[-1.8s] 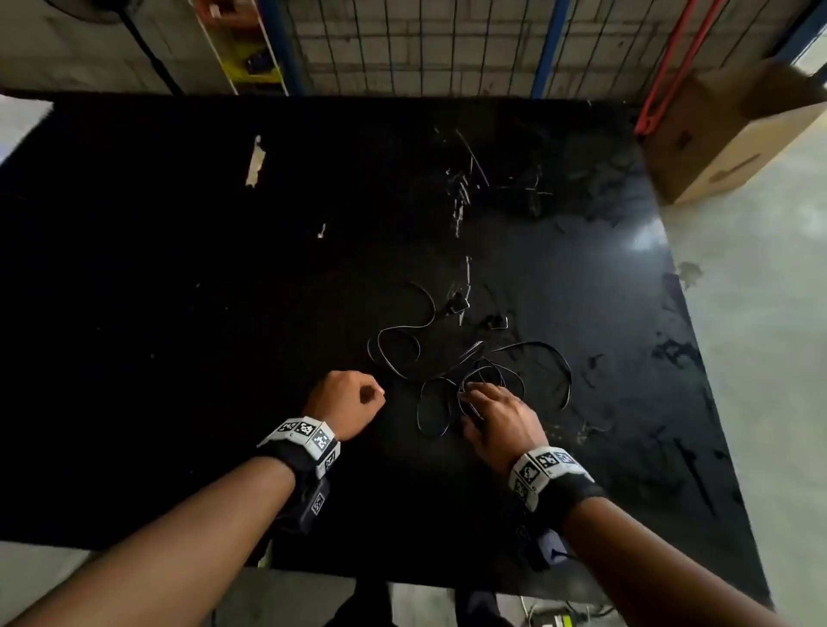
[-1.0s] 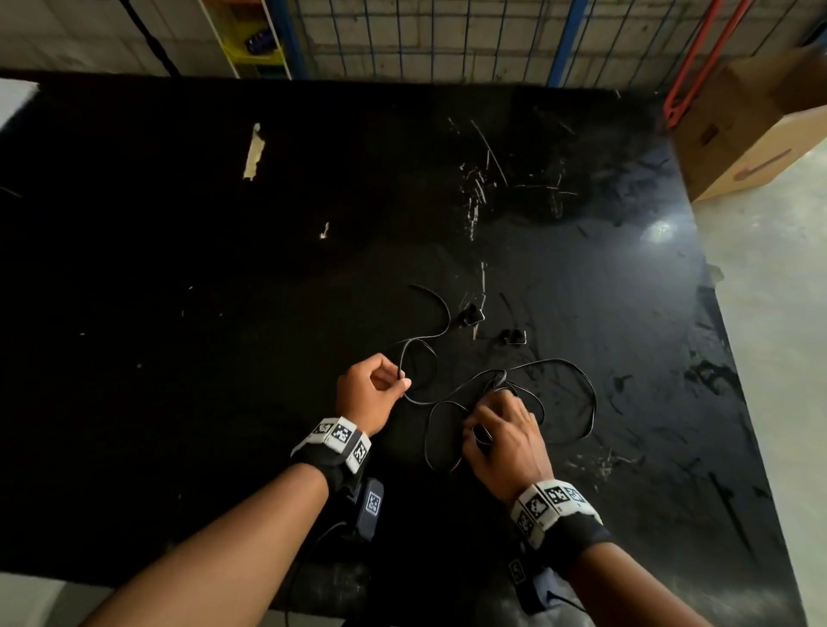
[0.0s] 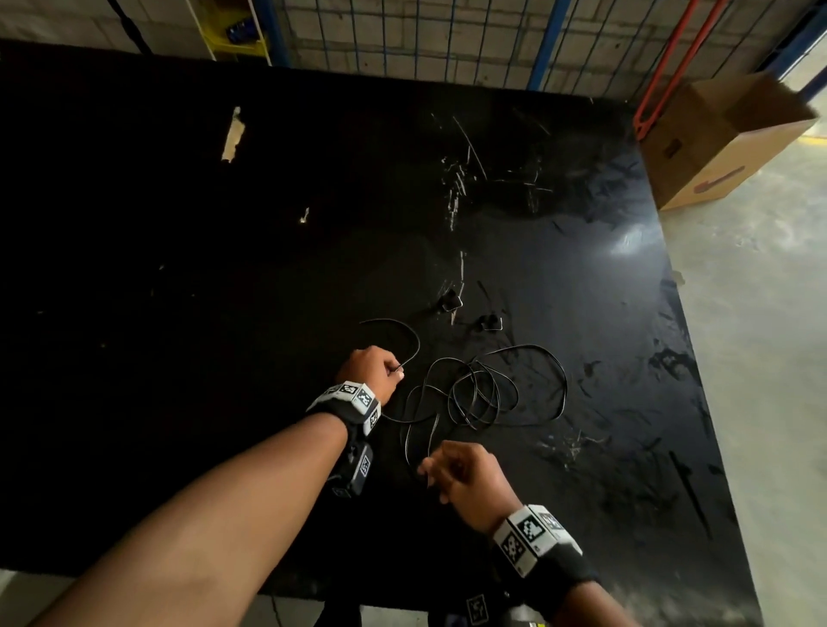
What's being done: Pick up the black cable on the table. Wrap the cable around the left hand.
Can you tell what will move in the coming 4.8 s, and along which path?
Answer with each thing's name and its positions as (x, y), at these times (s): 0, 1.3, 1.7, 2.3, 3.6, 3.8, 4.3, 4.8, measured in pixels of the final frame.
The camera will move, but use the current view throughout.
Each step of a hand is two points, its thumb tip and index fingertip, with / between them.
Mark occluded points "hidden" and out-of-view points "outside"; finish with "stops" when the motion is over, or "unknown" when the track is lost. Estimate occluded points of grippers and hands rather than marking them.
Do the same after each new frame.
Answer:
thin black cable: (472, 388) (447, 433) (447, 448) (445, 430) (376, 314) (390, 362) (431, 439) (393, 341)
left hand: (402, 371)/(400, 369) (411, 289)/(442, 266) (287, 186)/(354, 145) (215, 160)/(307, 118) (235, 127)/(348, 80) (357, 266)/(484, 254) (438, 390)/(475, 383) (352, 263)/(416, 245)
right hand: (425, 461)/(423, 477) (427, 373)/(419, 360) (452, 368)/(419, 348) (475, 351)/(465, 362) (461, 400)/(442, 408) (472, 348)/(467, 373) (463, 326)/(487, 355) (551, 417)/(507, 409)

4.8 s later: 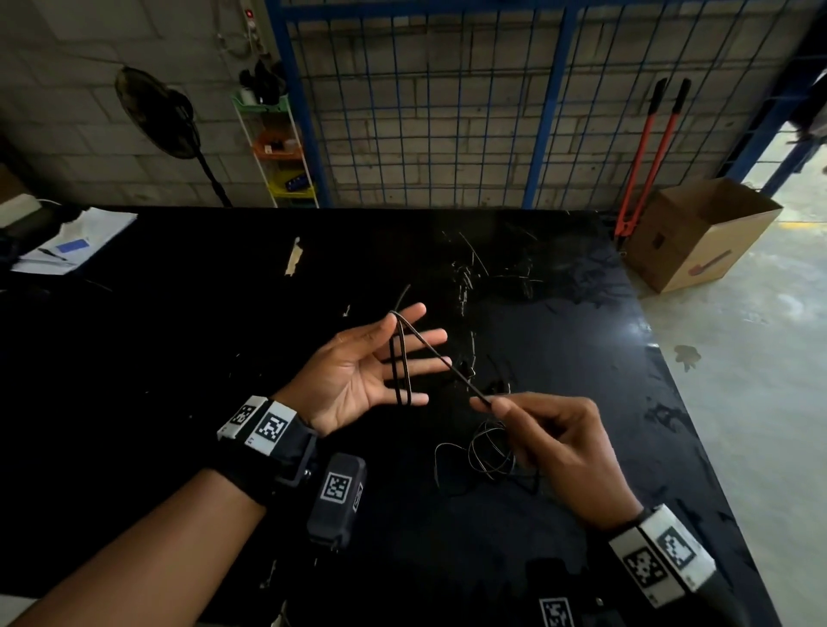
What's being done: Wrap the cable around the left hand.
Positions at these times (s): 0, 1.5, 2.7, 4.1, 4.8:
thin black cable: (413, 365) (436, 447) (408, 341) (412, 336) (431, 432)
left hand: (390, 323)/(425, 314) (449, 415)/(474, 424) (375, 294)/(414, 278) (382, 298)/(416, 282) (437, 399)/(458, 405)
right hand: (504, 401)/(481, 400) (447, 368)/(475, 381) (459, 421)/(445, 422) (454, 423)/(437, 411) (470, 347)/(482, 361)

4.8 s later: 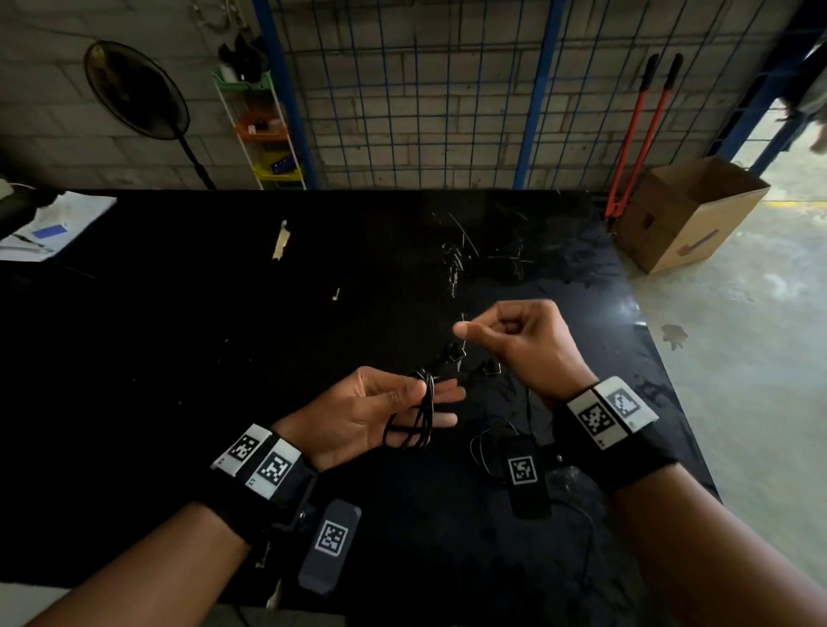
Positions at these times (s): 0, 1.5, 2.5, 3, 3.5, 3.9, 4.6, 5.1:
thin black cable: (420, 410) (434, 399) (384, 326) (425, 386) (396, 326) (368, 297) (419, 392) (393, 336)
left hand: (425, 377)/(447, 383) (430, 371)/(456, 379) (372, 282)/(418, 271) (420, 360)/(444, 371) (375, 294)/(407, 282) (338, 254)/(377, 233) (414, 375)/(440, 383) (377, 309)/(399, 292)
right hand: (458, 324)/(471, 339) (446, 327)/(470, 341) (450, 354)/(452, 370) (434, 322)/(454, 339) (437, 350)/(422, 334) (446, 376)/(434, 382) (429, 333)/(456, 345) (428, 363)/(413, 352)

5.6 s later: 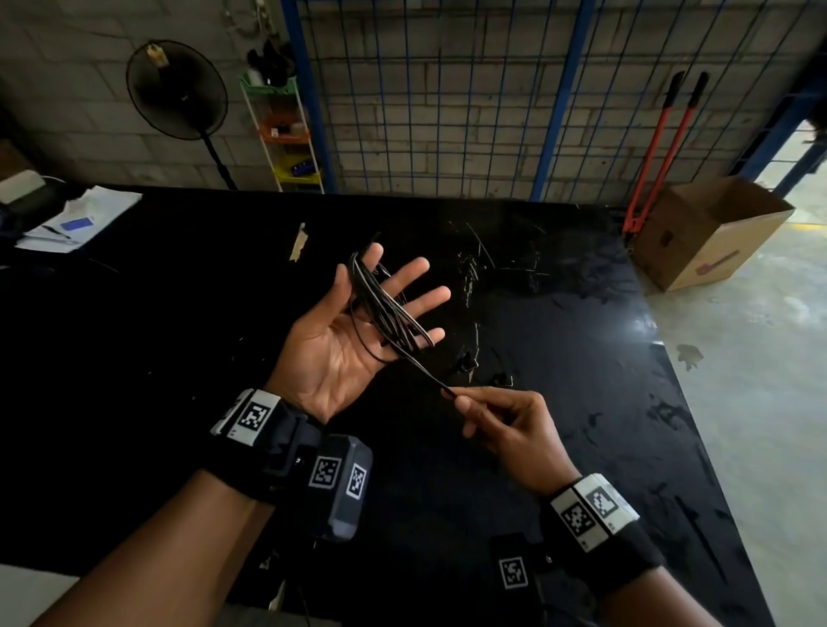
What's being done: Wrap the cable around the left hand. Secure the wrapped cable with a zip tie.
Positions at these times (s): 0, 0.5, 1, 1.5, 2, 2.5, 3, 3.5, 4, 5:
thin black cable: (388, 313) (431, 406) (433, 394) (436, 351) (435, 339) (438, 338) (464, 363) (466, 391) (460, 408) (438, 425)
left hand: (356, 276)/(396, 256) (427, 374)/(459, 379) (426, 369)/(450, 368) (411, 321)/(435, 305) (404, 312)/(429, 293) (409, 315)/(434, 298) (433, 332)/(440, 309) (463, 360)/(476, 345) (446, 375)/(461, 364) (436, 403)/(442, 396)
right hand: (459, 397)/(446, 391) (466, 354)/(495, 365) (472, 357)/(455, 362) (456, 367)/(462, 364) (460, 365)/(462, 359) (454, 366)/(459, 359) (495, 358)/(494, 352) (486, 374)/(490, 356) (491, 393)/(491, 375) (471, 392)/(472, 389)

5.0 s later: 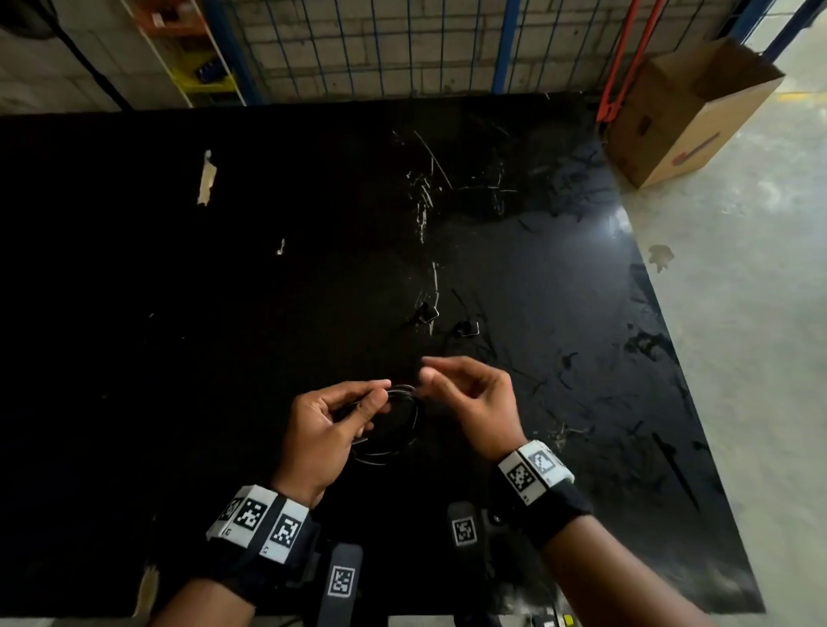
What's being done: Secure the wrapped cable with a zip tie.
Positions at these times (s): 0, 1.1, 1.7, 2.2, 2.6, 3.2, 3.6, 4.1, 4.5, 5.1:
thin black cable: (384, 424) (356, 388) (361, 415) (374, 423) (374, 442) (388, 470) (391, 482) (396, 467) (364, 400) (367, 420)
small black cable tie: hidden (413, 410) (380, 436) (377, 379) (391, 389) (412, 413) (421, 423) (421, 407) (321, 350) (310, 452)
left hand: (379, 396)/(386, 385) (351, 362)/(350, 350) (354, 393)/(354, 375) (363, 403)/(366, 382) (372, 418)/(376, 396) (389, 439)/(383, 428) (399, 442)/(401, 421) (402, 432)/(398, 413) (323, 388)/(326, 385) (324, 388)/(330, 340)
right hand: (422, 376)/(424, 369) (443, 433)/(442, 427) (391, 448)/(387, 440) (390, 443)/(388, 432) (408, 423)/(413, 416) (418, 429)/(423, 422) (421, 429)/(442, 411) (424, 422)/(423, 402) (376, 445)/(390, 420) (385, 398)/(387, 386)

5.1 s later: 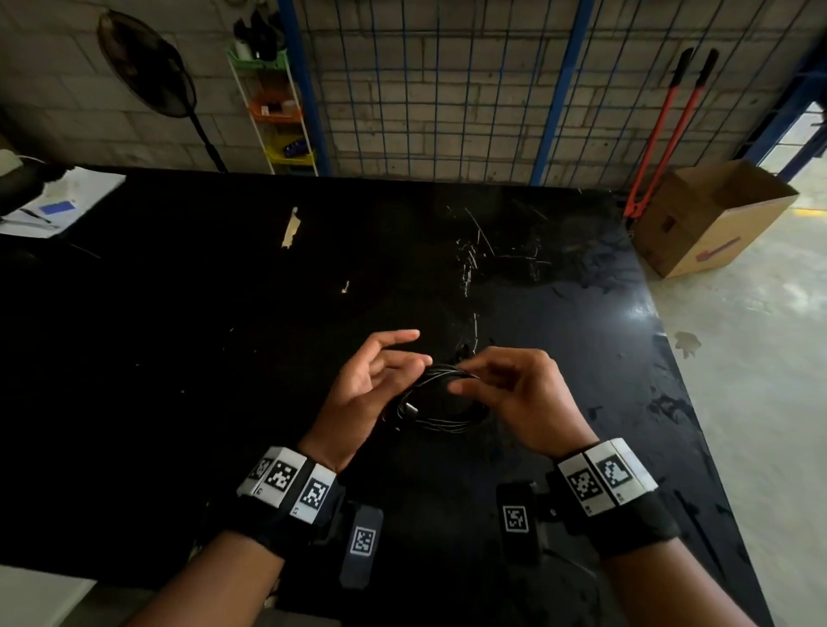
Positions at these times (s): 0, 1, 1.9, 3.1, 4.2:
thin black cable: (439, 398) (445, 437) (405, 394) (436, 389) (448, 409)
small black cable tie: (394, 416) (446, 470) (409, 414) (424, 426) hidden
small black cable tie: (465, 350) (465, 350) (464, 350) (437, 378) (473, 376)
left hand: (416, 364)/(416, 337) (439, 410)/(447, 398) (397, 378)/(394, 378) (422, 364)/(423, 361) (455, 399)/(451, 381)
right hand: (453, 384)/(455, 376) (461, 423)/(463, 408) (454, 350)/(466, 349) (449, 401)/(440, 384) (474, 391)/(477, 388)

